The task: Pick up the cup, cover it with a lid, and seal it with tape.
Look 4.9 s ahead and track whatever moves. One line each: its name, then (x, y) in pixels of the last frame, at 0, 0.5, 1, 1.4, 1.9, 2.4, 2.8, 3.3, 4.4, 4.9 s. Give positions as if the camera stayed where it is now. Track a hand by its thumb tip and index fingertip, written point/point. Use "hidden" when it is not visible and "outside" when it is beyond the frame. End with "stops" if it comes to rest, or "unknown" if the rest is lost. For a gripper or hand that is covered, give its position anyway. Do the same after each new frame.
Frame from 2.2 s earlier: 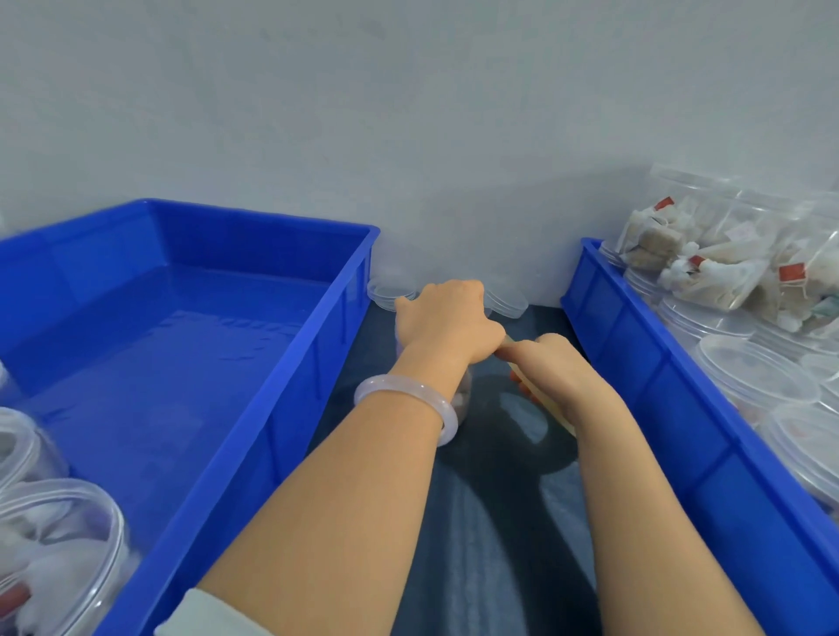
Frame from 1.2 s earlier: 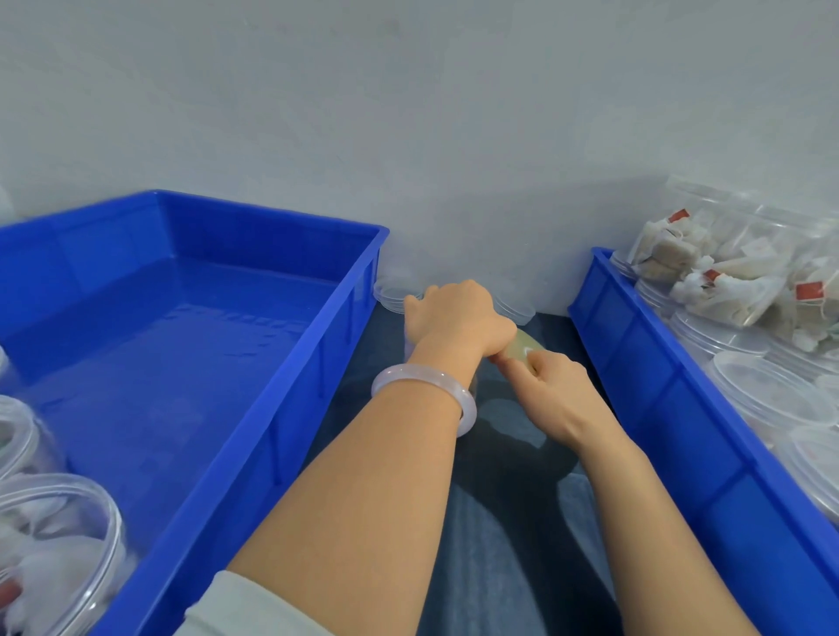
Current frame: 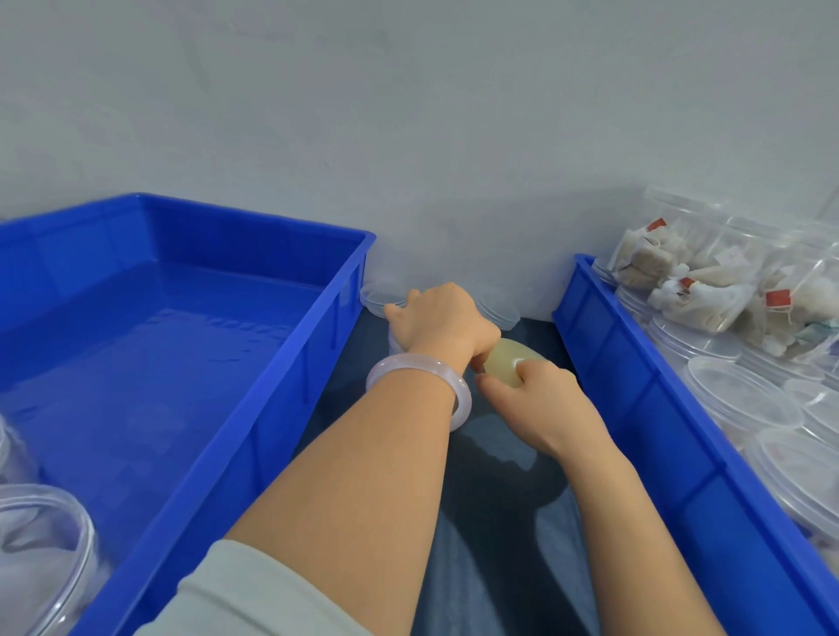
clear lidded cup of tea bags: (426, 367) (419, 368) (424, 365) (428, 363) (415, 378) (413, 374) (416, 375) (415, 376) (428, 382) (420, 385)
roll of clear yellowish tape: (527, 380) (528, 383) (502, 438) (501, 424) (516, 435) stops
left hand: (469, 336)/(472, 330) (470, 332)/(470, 329) (457, 327)/(456, 323) (426, 236)/(423, 241) (407, 320)/(412, 302) (400, 322)/(408, 302) (401, 323)/(410, 303) (400, 326)/(412, 305) (401, 317)/(418, 308) (400, 282)/(424, 298)
right hand: (483, 371)/(510, 398) (484, 375)/(516, 410) (440, 430)/(485, 454) (429, 420)/(470, 433) (434, 371)/(452, 321) (455, 359)/(449, 348) (464, 370)/(464, 382) (456, 363)/(455, 366) (543, 293)/(505, 294) (446, 309)/(439, 307)

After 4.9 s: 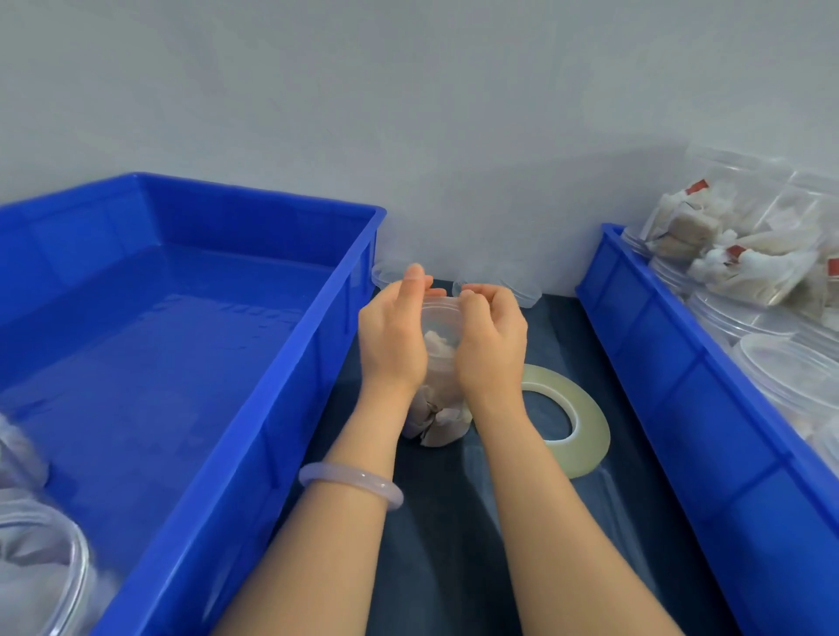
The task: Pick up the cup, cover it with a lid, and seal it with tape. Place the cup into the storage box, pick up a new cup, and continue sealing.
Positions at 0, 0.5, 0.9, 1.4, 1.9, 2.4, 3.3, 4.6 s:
clear lidded cup of tea bags: (440, 371) (436, 396) (432, 416) (452, 435) (475, 472) (470, 468) (815, 227) outside
left hand: (417, 260)/(443, 276) (369, 258)/(402, 315) (392, 289)/(421, 316) (413, 318)/(445, 349) (408, 318)/(441, 331) (416, 348)/(452, 343) outside/(798, 111) (826, 342)/(827, 274)
right hand: (467, 288)/(459, 286) (513, 288)/(483, 297) (484, 320)/(456, 331) (505, 367)/(470, 353) (554, 344)/(504, 363) (534, 360)/(493, 363) outside outside

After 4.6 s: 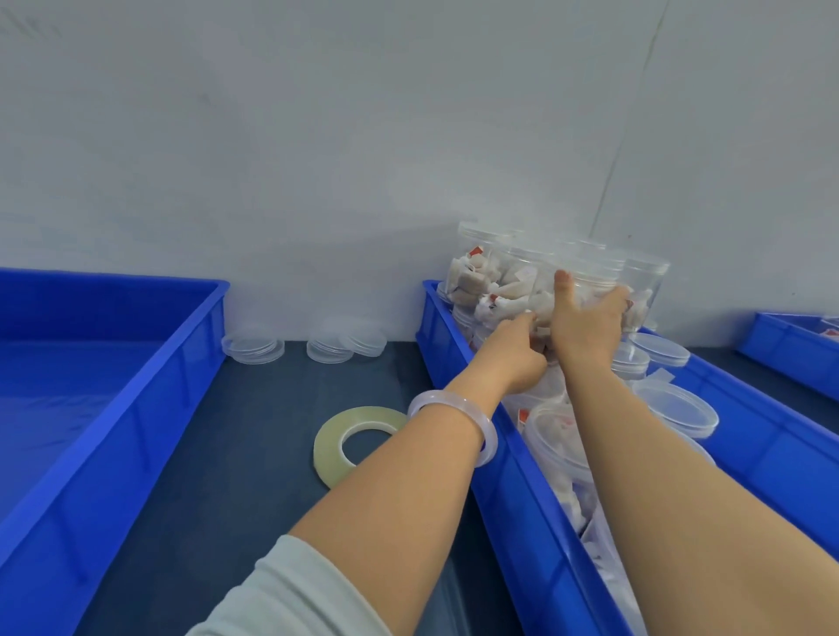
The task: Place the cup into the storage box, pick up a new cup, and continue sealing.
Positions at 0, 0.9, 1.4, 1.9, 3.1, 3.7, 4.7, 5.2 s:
clear cup of tea bags with red tag: hidden outside outside outside outside outside (227, 416) (244, 395)
open clear cup of tea bags: outside outside outside hidden (56, 393) stops
left hand: (531, 357)/(532, 311) outside outside (40, 449)/(15, 441) outside outside (223, 381)/(239, 363) (234, 385)/(256, 376)
right hand: (565, 268)/(620, 284) outside outside outside/(16, 323) outside outside/(48, 238) (331, 371)/(339, 355) (335, 355)/(368, 353)

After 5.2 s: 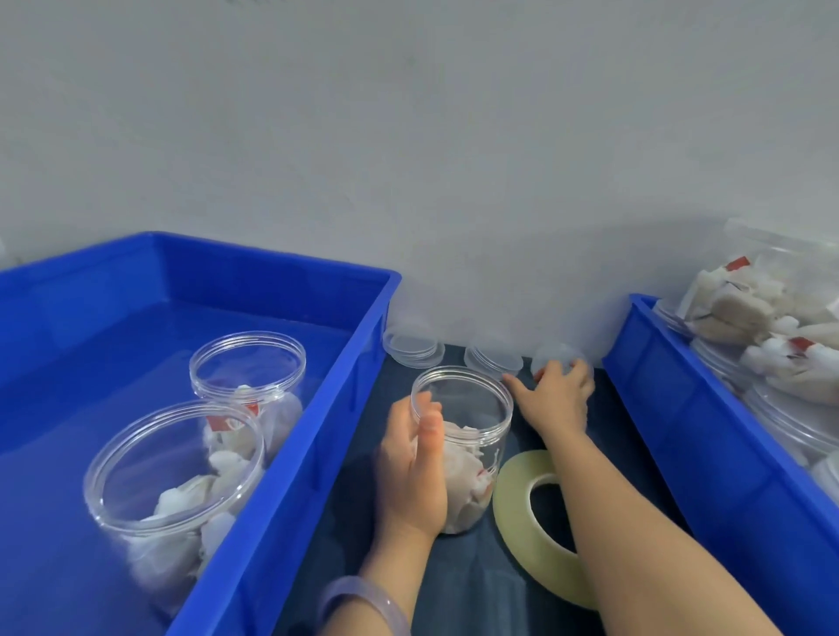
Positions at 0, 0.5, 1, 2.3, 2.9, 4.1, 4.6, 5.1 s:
clear cup of tea bags with red tag: (459, 450) (455, 446) (456, 457) (449, 481) (465, 485) (457, 512) (456, 481) (455, 478)
clear round plastic lid: (557, 361) (546, 371) (544, 413) stops
clear round plastic lid: (493, 358) (493, 358) (493, 358) (455, 399) (501, 367) (465, 429) (463, 405) (459, 412)
left hand: (427, 416)/(442, 401) (429, 415)/(444, 397) (423, 409)/(440, 390) (386, 406)/(439, 427) (406, 399)/(461, 427) (415, 395)/(470, 422) (420, 408)/(447, 398) (390, 396)/(454, 410)
right hand: (506, 374)/(543, 376) (520, 363)/(560, 361) (617, 286)/(615, 291) (407, 435)/(401, 374) (464, 390)/(451, 345) (417, 476)/(405, 407) (395, 425)/(439, 364) (419, 466)/(460, 402)

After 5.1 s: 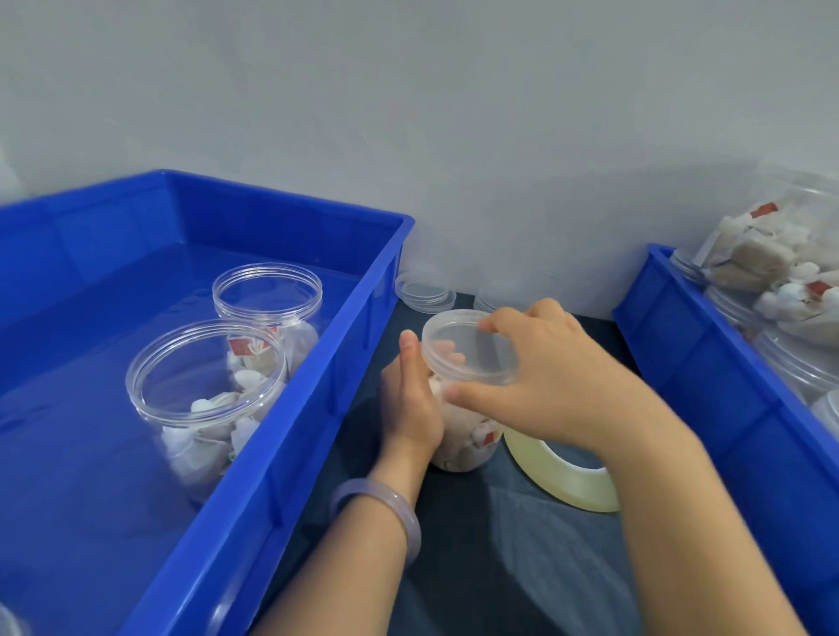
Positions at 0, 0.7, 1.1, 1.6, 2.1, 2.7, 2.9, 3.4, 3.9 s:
roll of clear yellowish tape: (570, 459) (570, 459) (570, 459) (603, 481) (624, 507) (623, 510) (620, 508) (605, 508) (612, 511)
clear cup of tea bags with red tag: (465, 400) (469, 401) (452, 375) (455, 364) stops
clear round plastic lid: (471, 345) (475, 342) (454, 327) (462, 321) stops
left hand: (405, 326)/(465, 344) (409, 332)/(464, 358) (389, 336)/(420, 348) (498, 466)/(506, 415) (519, 470)/(527, 449) (516, 466)/(514, 452) (511, 459)/(511, 454) (489, 447)/(505, 460) (489, 447)/(506, 466)
right hand: (433, 384)/(472, 334) (422, 365)/(450, 297) (524, 335)/(514, 344) (532, 479)/(544, 468) (548, 499)/(536, 467) (545, 503)/(532, 467) (540, 503)/(529, 465) (513, 497)/(524, 457) (518, 499)/(527, 455)

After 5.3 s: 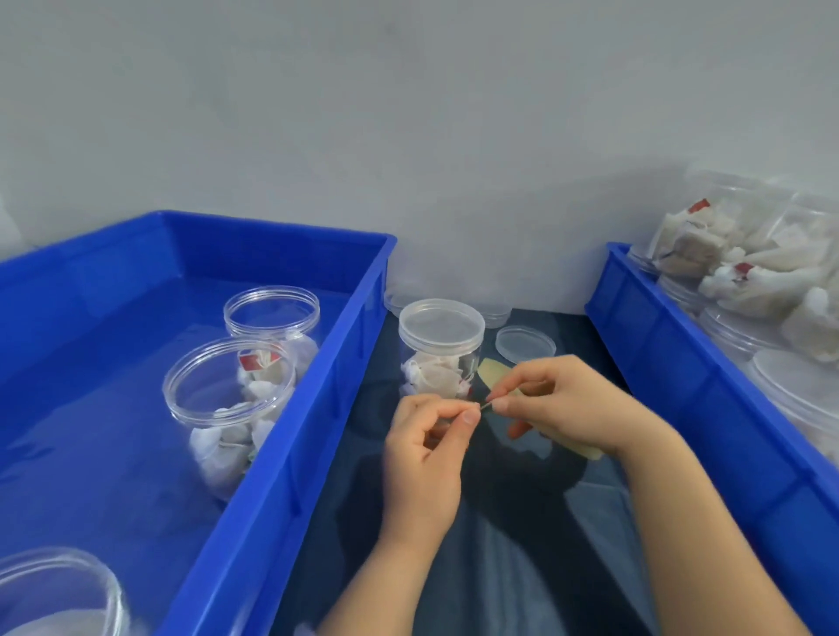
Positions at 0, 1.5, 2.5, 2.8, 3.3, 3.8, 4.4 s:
roll of clear yellowish tape: (540, 408) (517, 354) (523, 356) (527, 370) (542, 369) (566, 407) (555, 383)
clear cup of tea bags with red tag: (439, 354) (444, 361) (447, 365) (441, 372) (452, 388) (454, 383) (438, 391)
clear round plastic lid: (442, 324) (442, 324) (446, 326) (438, 329) (456, 338) (458, 329) (437, 337)
left hand: (469, 410)/(482, 412) (435, 337)/(412, 306) (478, 353)/(422, 313) (468, 359)/(416, 318) (458, 367)/(425, 327) (491, 353)/(440, 313) (465, 365)/(433, 327)
right hand: (486, 406)/(487, 410) (468, 359)/(479, 360) (475, 352)/(479, 359) (490, 356)/(493, 344) (487, 355)/(491, 331) (480, 345)/(489, 323) (495, 357)/(486, 345)

